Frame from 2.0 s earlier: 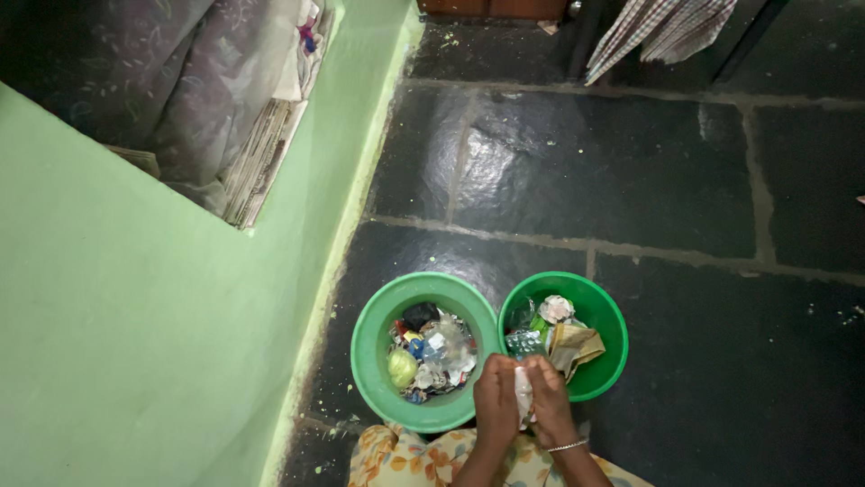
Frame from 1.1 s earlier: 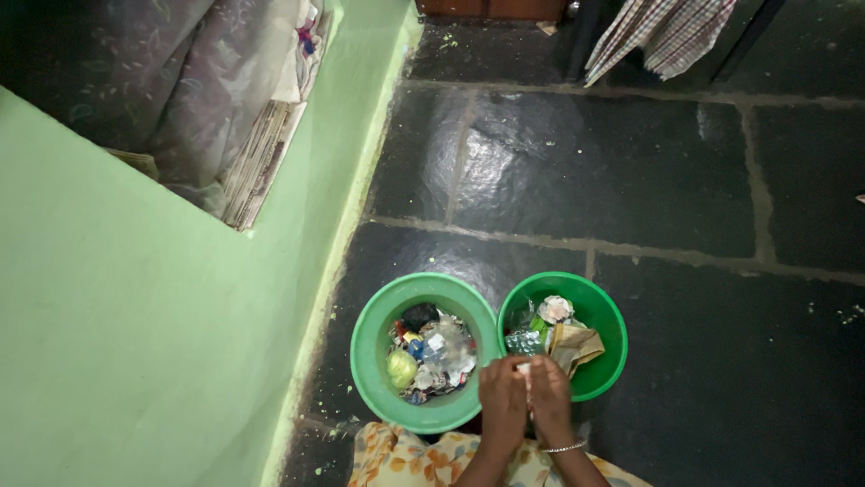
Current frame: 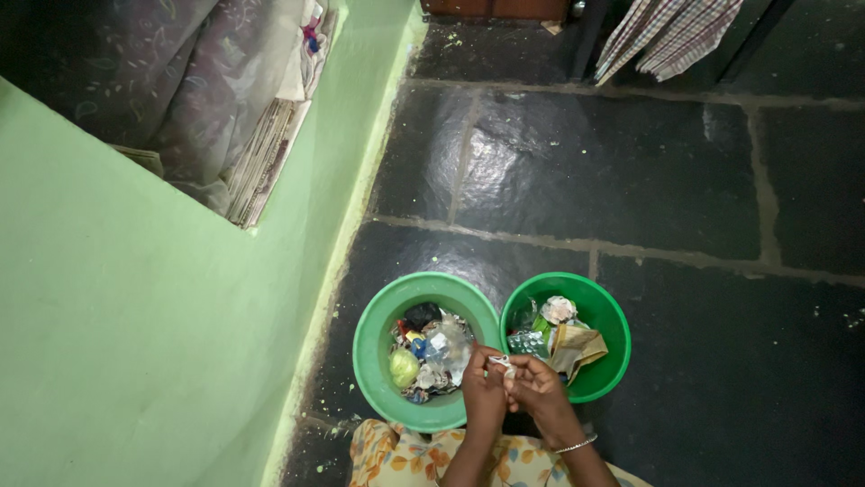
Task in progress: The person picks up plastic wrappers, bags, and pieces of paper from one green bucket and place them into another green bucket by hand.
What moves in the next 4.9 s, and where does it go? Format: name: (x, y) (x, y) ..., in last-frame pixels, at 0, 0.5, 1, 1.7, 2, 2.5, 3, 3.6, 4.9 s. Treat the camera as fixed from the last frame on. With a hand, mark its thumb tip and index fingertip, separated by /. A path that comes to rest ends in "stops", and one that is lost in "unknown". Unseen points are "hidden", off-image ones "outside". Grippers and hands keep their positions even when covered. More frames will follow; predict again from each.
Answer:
pink and white wrapper: (504, 368) (513, 372) (514, 373) (533, 361) (532, 364) (514, 365) (519, 368) stops
left hand: (500, 361)/(501, 357) (510, 370)/(513, 348) (508, 370)/(513, 367) (534, 381)/(532, 351) (526, 373)/(532, 363) (513, 363)/(508, 361) (514, 366)/(512, 367) (504, 362)/(508, 364) (518, 374)/(515, 360)
right hand: (509, 381)/(506, 363) (523, 373)/(517, 358) (511, 382)/(507, 365) (543, 367)/(542, 340) (534, 369)/(535, 358) (518, 376)/(517, 366) (521, 370)/(520, 372) (514, 371)/(513, 369) (527, 363)/(520, 360)

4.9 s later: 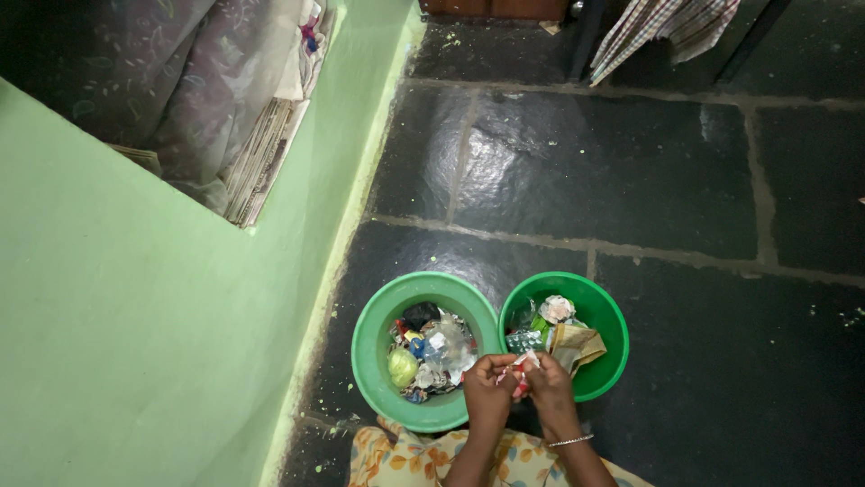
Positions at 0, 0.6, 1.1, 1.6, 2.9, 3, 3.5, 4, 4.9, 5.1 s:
pink and white wrapper: (520, 372) (521, 367) (530, 367) (541, 366) (536, 349) stops
left hand: (517, 373)/(514, 359) (512, 373)/(507, 364) (525, 380)/(518, 351) (530, 377)/(515, 347) (532, 371)/(534, 365) (533, 372)/(534, 366) (540, 375)/(542, 368) (555, 379)/(558, 369) (521, 379)/(522, 370) (513, 372)/(519, 368)
right hand: (526, 362)/(519, 359) (520, 368)/(517, 362) (539, 365)/(534, 346) (542, 360)/(547, 335) (576, 350)/(579, 340) (574, 350)/(574, 341) (523, 383)/(519, 373) (467, 424)/(460, 407) (403, 397)/(391, 376) (395, 390)/(388, 359)

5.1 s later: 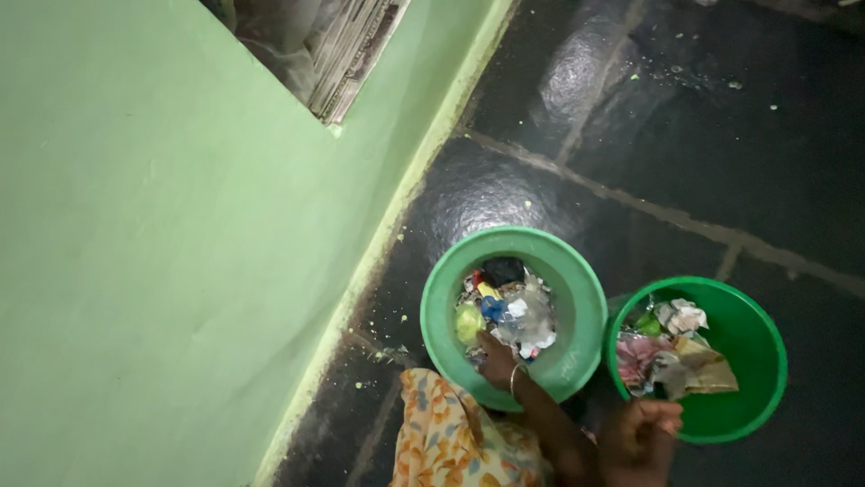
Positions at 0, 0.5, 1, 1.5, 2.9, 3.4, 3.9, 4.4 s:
yellow plastic bag: (469, 323) (559, 358) (674, 452) outside outside outside outside outside
left hand: (665, 417)/(670, 412) (686, 450)/(651, 412) outside outside outside outside outside outside
right hand: (475, 359)/(473, 324) (634, 439)/(606, 416) outside outside outside outside outside outside

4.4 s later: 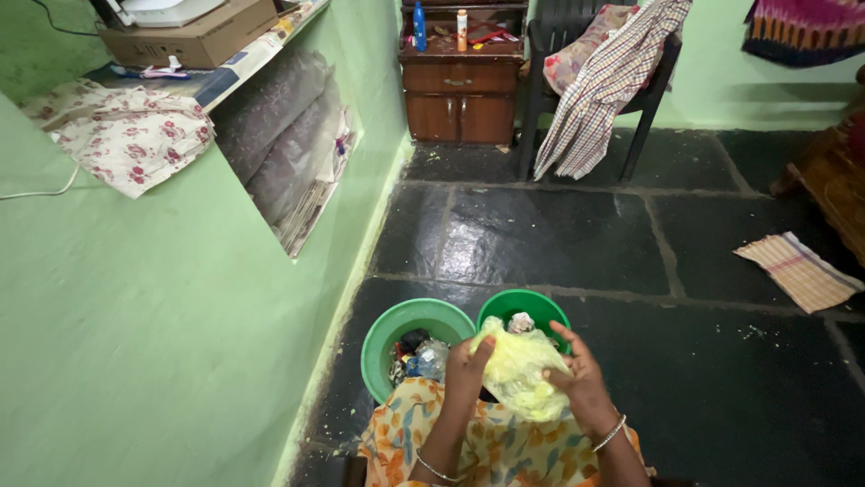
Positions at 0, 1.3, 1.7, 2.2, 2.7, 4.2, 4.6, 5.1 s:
yellow plastic bag: (520, 369) (513, 364) (509, 363) (514, 357) (535, 337) (538, 339) (542, 334) (546, 340)
left hand: (491, 338)/(499, 343) (464, 333)/(474, 332) (453, 329)/(465, 324) (456, 335)/(461, 330) (501, 350)/(490, 339) (515, 360)/(508, 345) (496, 354)/(489, 344) (520, 363)/(513, 345)
right hand: (541, 373)/(552, 323) (559, 373)/(549, 354) (557, 378)/(556, 385) (585, 352)/(573, 338) (544, 357)/(535, 350) (564, 353)/(553, 340) (578, 352)/(566, 336) (555, 361)/(566, 336)

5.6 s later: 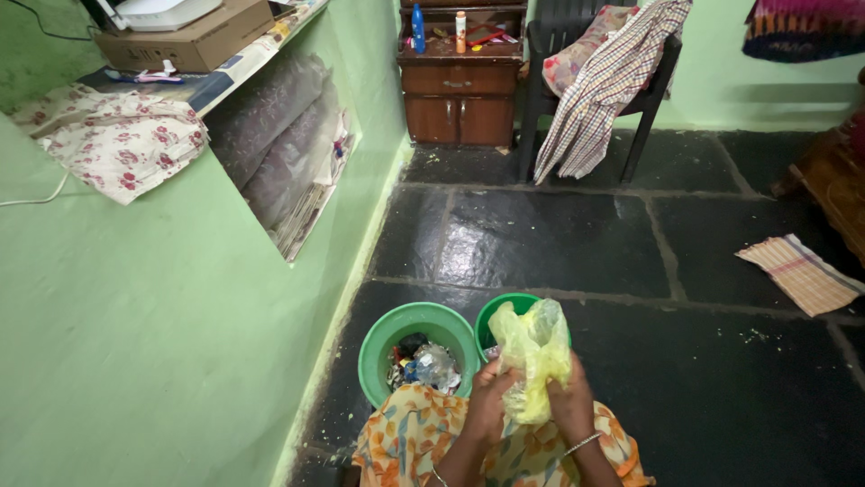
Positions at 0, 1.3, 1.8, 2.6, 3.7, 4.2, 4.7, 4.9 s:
yellow plastic bag: (532, 358) (524, 357) (507, 360) (531, 367) (541, 373) (547, 372) (531, 361) (526, 360)
left hand: (516, 372)/(522, 356) (515, 367)/(483, 341) (498, 371)/(452, 337) (520, 375)/(502, 326) (520, 380)/(518, 361) (516, 370)/(520, 351) (531, 383)/(528, 361) (529, 386)/(524, 364)
right hand: (550, 376)/(557, 344) (544, 372)/(535, 350) (533, 389)/(531, 352) (529, 392)/(534, 362) (551, 365)/(554, 356) (553, 362)/(556, 355) (541, 368)/(547, 357) (535, 374)/(545, 357)

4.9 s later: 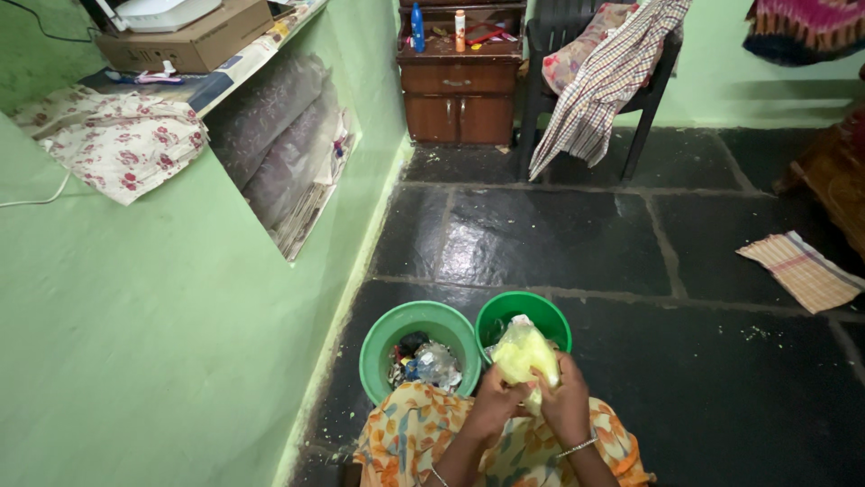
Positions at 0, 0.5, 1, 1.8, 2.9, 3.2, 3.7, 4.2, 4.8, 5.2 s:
yellow plastic bag: (527, 358) (528, 365) (537, 389) (537, 393) (518, 381) (530, 379) (529, 392) (543, 400) (542, 406) (521, 383)
left hand: (530, 384)/(525, 362) (528, 380)/(523, 351) (529, 391)/(528, 362) (538, 403)/(532, 367) (508, 368)/(505, 363) (533, 395)/(520, 354) (522, 372)/(523, 371) (538, 373)/(537, 365) (542, 376)/(542, 372) (495, 356)/(502, 367)
right hand: (535, 373)/(546, 355) (505, 389)/(550, 338) (565, 363)/(568, 356) (543, 371)/(545, 358) (526, 405)/(525, 361) (541, 387)/(534, 371) (534, 385)/(528, 373) (558, 365)/(540, 374) (553, 366)/(537, 379) (573, 360)/(551, 351)

